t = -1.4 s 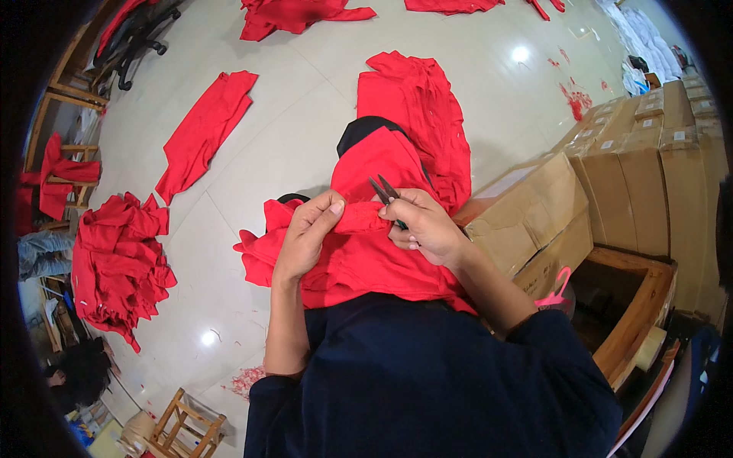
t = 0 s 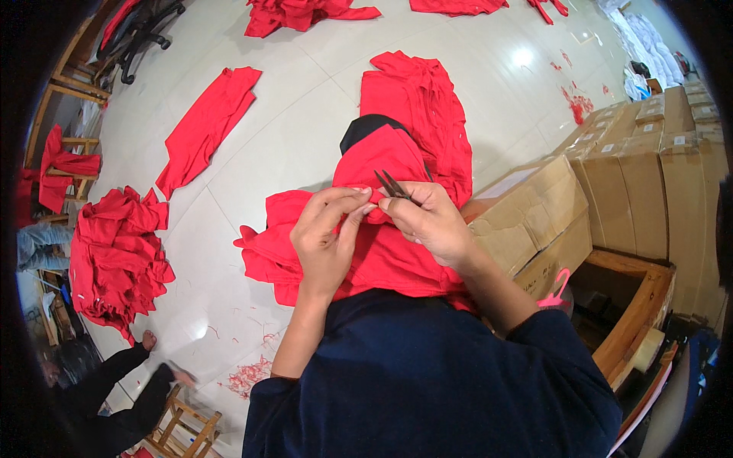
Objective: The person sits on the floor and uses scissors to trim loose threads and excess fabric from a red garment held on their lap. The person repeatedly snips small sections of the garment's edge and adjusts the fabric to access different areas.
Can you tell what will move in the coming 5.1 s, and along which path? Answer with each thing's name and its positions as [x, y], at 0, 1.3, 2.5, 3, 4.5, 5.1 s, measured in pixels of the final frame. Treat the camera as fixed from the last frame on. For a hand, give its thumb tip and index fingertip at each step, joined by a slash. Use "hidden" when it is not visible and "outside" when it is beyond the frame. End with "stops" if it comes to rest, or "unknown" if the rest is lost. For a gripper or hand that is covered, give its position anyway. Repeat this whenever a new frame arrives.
black thread snips: [397, 192] [415, 203] [395, 216] [391, 216] [393, 217] [399, 217]
left hand: [365, 205]/[365, 193] [355, 200]/[360, 204] [353, 201]/[368, 187] [351, 200]/[364, 202] [363, 203]/[373, 207] [364, 207]/[373, 209]
right hand: [384, 200]/[373, 207] [385, 208]/[386, 199] [389, 219]/[394, 191] [386, 217]/[390, 199] [388, 217]/[392, 205] [391, 222]/[398, 200]

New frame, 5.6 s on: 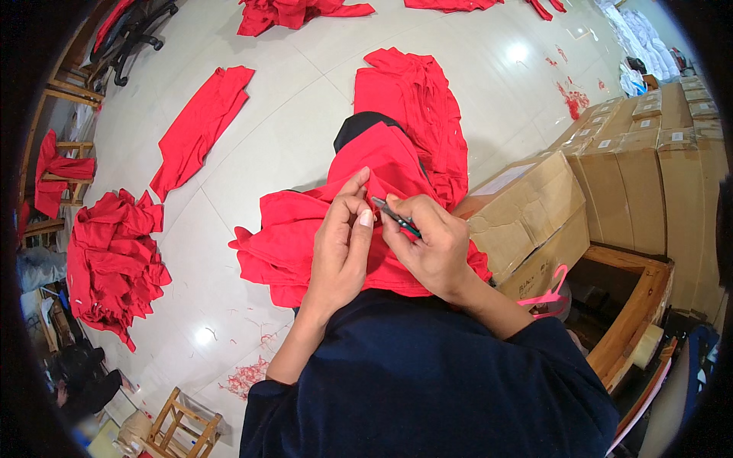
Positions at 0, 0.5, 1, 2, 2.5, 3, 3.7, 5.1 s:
black thread snips: [396, 218] [421, 202] [409, 214] [400, 221] [415, 208] [417, 219] [403, 216] [415, 199]
left hand: [366, 212]/[373, 213] [358, 208]/[364, 213] [352, 203]/[360, 210] [360, 210]/[366, 217] [361, 204]/[358, 190] [356, 203]/[360, 199] [364, 206]/[367, 203] [353, 201]/[356, 196]
right hand: [389, 218]/[395, 204] [388, 207]/[393, 209] [391, 217]/[399, 191] [392, 221]/[401, 201] [386, 212]/[391, 214] [390, 220]/[398, 218] [392, 219]/[402, 198] [397, 202]/[394, 209]

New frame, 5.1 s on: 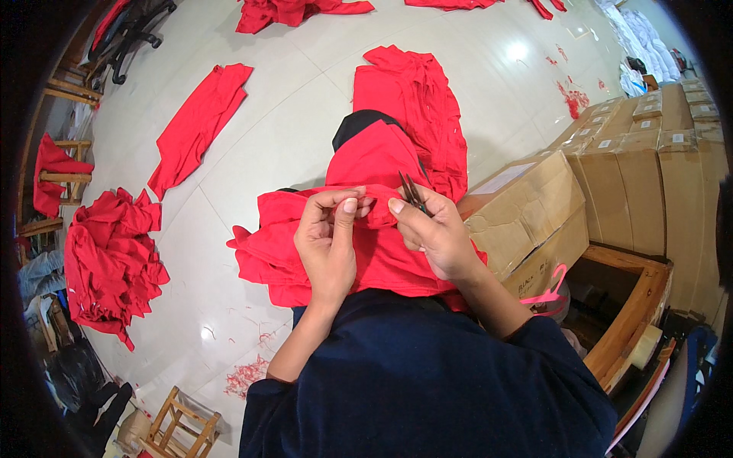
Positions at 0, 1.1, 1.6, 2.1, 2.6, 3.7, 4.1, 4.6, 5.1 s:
black thread snips: [415, 199] [417, 195] [412, 205] [404, 216] [402, 215] [399, 218] [400, 220] [417, 192] [413, 188]
red garment: [374, 244] [374, 244] [376, 245] [376, 246] [381, 247] [384, 243] [385, 245] [365, 230] [354, 232]
left hand: [352, 201]/[355, 195] [356, 203]/[359, 198] [365, 204]/[366, 198] [362, 196]/[365, 195] [374, 203]/[376, 200] [374, 211]/[374, 210] [376, 213]/[375, 211] [260, 228]/[272, 227] [237, 304]/[226, 304]
right hand: [397, 202]/[394, 209] [400, 199]/[398, 207] [392, 208]/[387, 213] [394, 221]/[401, 196] [398, 219]/[401, 201] [397, 224]/[403, 214] [400, 227]/[407, 213] [397, 199]/[394, 202] [399, 198]/[392, 195]

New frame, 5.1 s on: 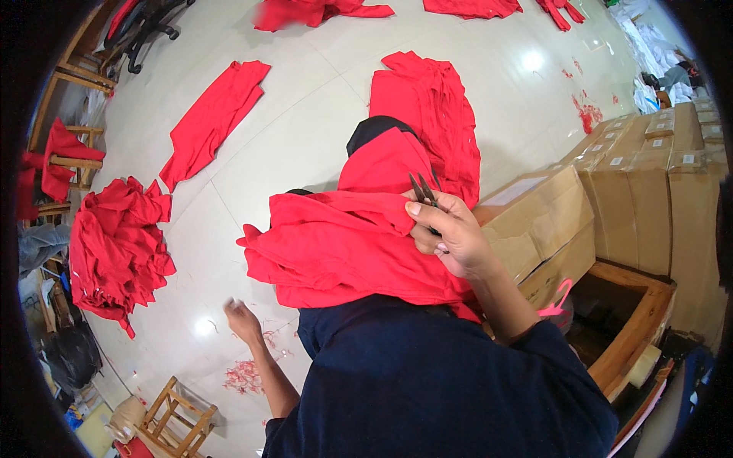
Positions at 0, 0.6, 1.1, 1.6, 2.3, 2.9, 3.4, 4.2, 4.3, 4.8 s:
black thread snips: [427, 198] [437, 195] [437, 200] [437, 204] [475, 183] [466, 185] [463, 180] [482, 190] [483, 193] [486, 268]
red garment: [366, 238] [381, 246] [367, 239] [357, 239] [367, 237] [363, 237] [356, 237] [346, 242] [345, 242] [351, 250]
left hand: [239, 302]/[229, 301] [380, 213]/[371, 202] [258, 231]/[266, 231] [233, 276]/[215, 275] [259, 250]/[259, 251] [271, 254]/[262, 245] [251, 251]/[259, 246] [235, 271]/[236, 261] [237, 271]/[236, 261] [230, 294]/[233, 288]
right hand: [412, 207]/[405, 204] [425, 187]/[429, 198] [427, 191]/[431, 203] [404, 230]/[417, 214] [453, 178]/[460, 168] [449, 196]/[453, 187] [443, 183]/[443, 179] [459, 193]/[459, 188] [461, 196]/[459, 192] [467, 275]/[463, 256]

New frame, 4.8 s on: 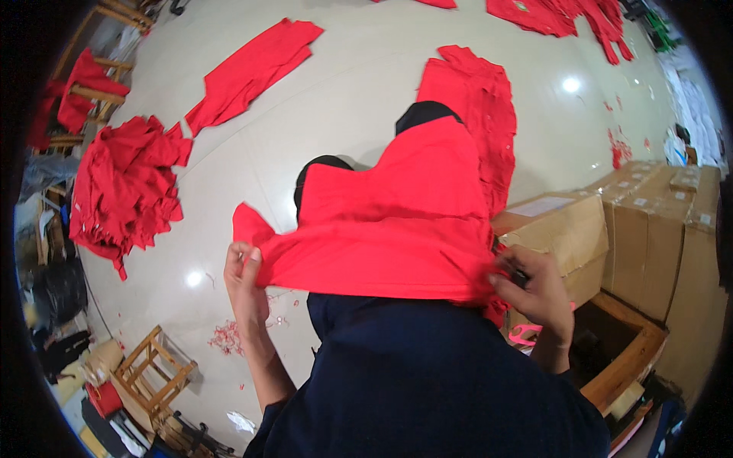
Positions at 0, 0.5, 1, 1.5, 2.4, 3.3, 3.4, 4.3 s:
black thread snips: [514, 273] [474, 294] [492, 163] [460, 129] [471, 190] [479, 193] [475, 194] [481, 175]
red garment: [389, 227] [399, 225] [399, 206] [414, 197] [417, 228] [418, 229] [418, 230] [420, 236]
left hand: [247, 248]/[252, 242] [267, 228]/[257, 208] [437, 241]/[435, 219] [429, 209]/[420, 194] [426, 189]/[421, 181] [423, 184]/[427, 182] [423, 183]/[425, 186] [440, 206]/[451, 185]
right hand: [496, 275]/[496, 256] [466, 294]/[469, 284] [474, 162]/[487, 158] [450, 139]/[460, 134] [445, 179]/[459, 170] [458, 195]/[457, 170] [460, 196]/[457, 172] [469, 186]/[457, 173]

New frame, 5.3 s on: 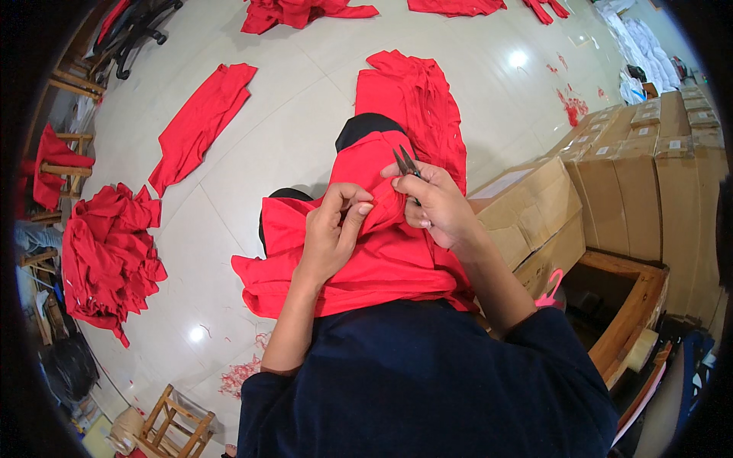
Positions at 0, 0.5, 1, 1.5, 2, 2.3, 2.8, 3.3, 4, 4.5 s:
black thread snips: [409, 168] [408, 167] [410, 167] [409, 166] [417, 164] [414, 164] [414, 166] [416, 165] [388, 224] [389, 220]
left hand: [368, 207]/[363, 192] [365, 200]/[366, 198] [368, 207]/[367, 183] [374, 205]/[369, 193] [357, 192]/[354, 190] [361, 196]/[364, 185] stops
right hand: [398, 181]/[388, 175] [397, 181]/[385, 174] [396, 179]/[387, 173] [395, 179]/[388, 172] [400, 177]/[391, 168] [400, 177]/[391, 168] [400, 178]/[392, 170] [401, 173]/[397, 165] [391, 197]/[371, 233] [389, 195]/[380, 229]

